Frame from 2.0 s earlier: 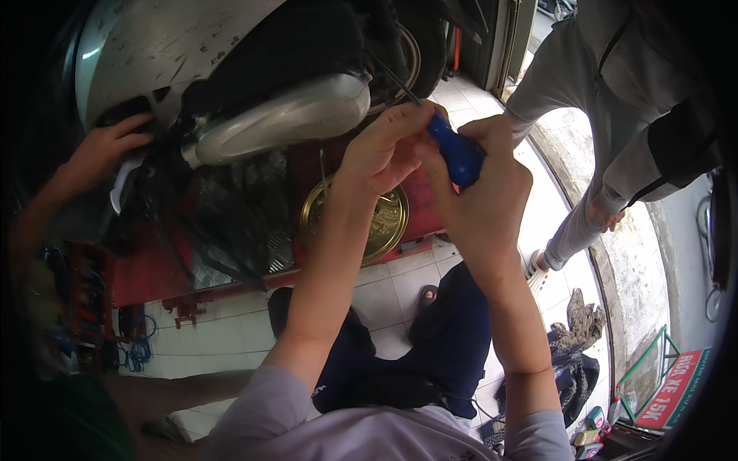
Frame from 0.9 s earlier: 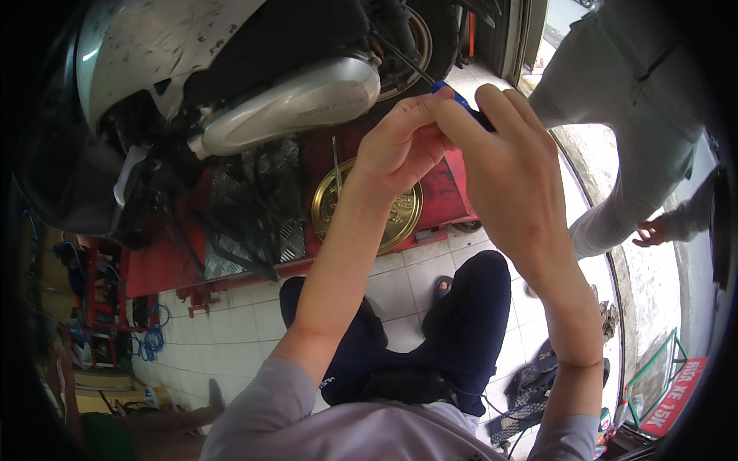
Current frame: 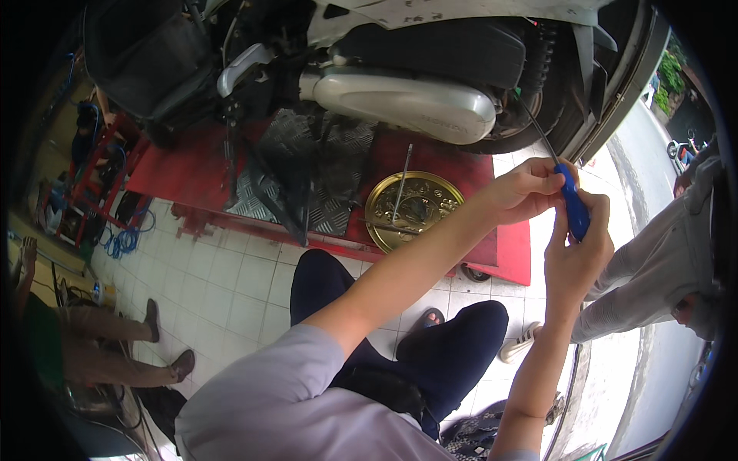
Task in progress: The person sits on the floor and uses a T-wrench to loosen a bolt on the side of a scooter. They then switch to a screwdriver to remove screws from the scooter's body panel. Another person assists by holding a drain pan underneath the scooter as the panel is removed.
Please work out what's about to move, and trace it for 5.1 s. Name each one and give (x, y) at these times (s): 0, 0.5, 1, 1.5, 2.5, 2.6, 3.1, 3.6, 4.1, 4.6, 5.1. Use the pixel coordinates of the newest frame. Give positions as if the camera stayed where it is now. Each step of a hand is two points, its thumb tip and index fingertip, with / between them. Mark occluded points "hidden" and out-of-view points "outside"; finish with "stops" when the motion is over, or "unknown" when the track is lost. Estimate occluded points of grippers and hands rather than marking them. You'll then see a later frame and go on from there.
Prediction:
blue-handled screwdriver: (567, 184) (569, 182) (572, 180) (568, 168) (560, 182) (563, 182) (563, 188) (562, 190) (560, 188) (564, 183) (560, 188)
right hand: (562, 201)/(577, 196) (562, 195)/(587, 192) (572, 199)/(588, 185) (567, 197)/(577, 182) (558, 205)/(565, 204) (557, 203)/(566, 201) (560, 211)/(565, 203) (556, 208)/(567, 200) (552, 201)/(572, 200) stops

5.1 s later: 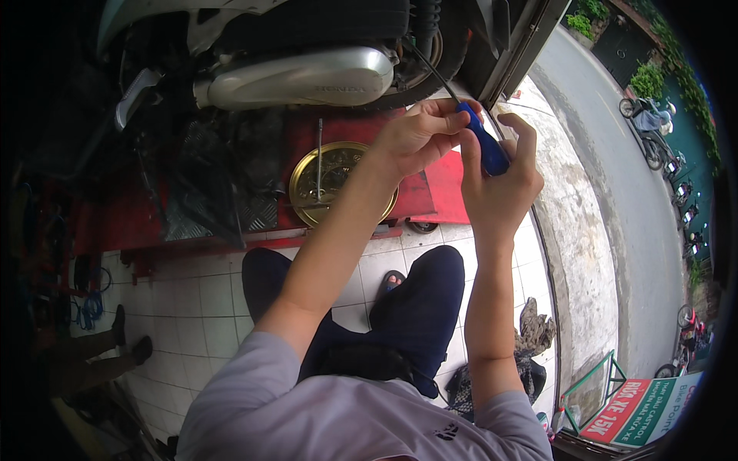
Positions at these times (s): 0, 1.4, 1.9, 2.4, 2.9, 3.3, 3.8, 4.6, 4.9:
blue-handled screwdriver: (472, 120) (479, 123) (477, 121) (477, 122) (477, 124) (477, 121) (477, 122) (494, 108) (491, 110)
left hand: (462, 108)/(477, 111) (469, 108)/(479, 106) (464, 106)/(478, 103) (464, 110)/(475, 104) (466, 108)/(473, 105) (454, 92)/(471, 91) (407, 38)/(411, 40) (412, 32)/(417, 36) (417, 35)/(420, 34)
right hand: (470, 137)/(488, 126) (478, 129)/(499, 129) (476, 130)/(502, 113) (476, 130)/(497, 121) (478, 131)/(494, 126) (488, 132)/(505, 122) (486, 133)/(497, 133) (527, 117)/(526, 121) (520, 122)/(531, 114)

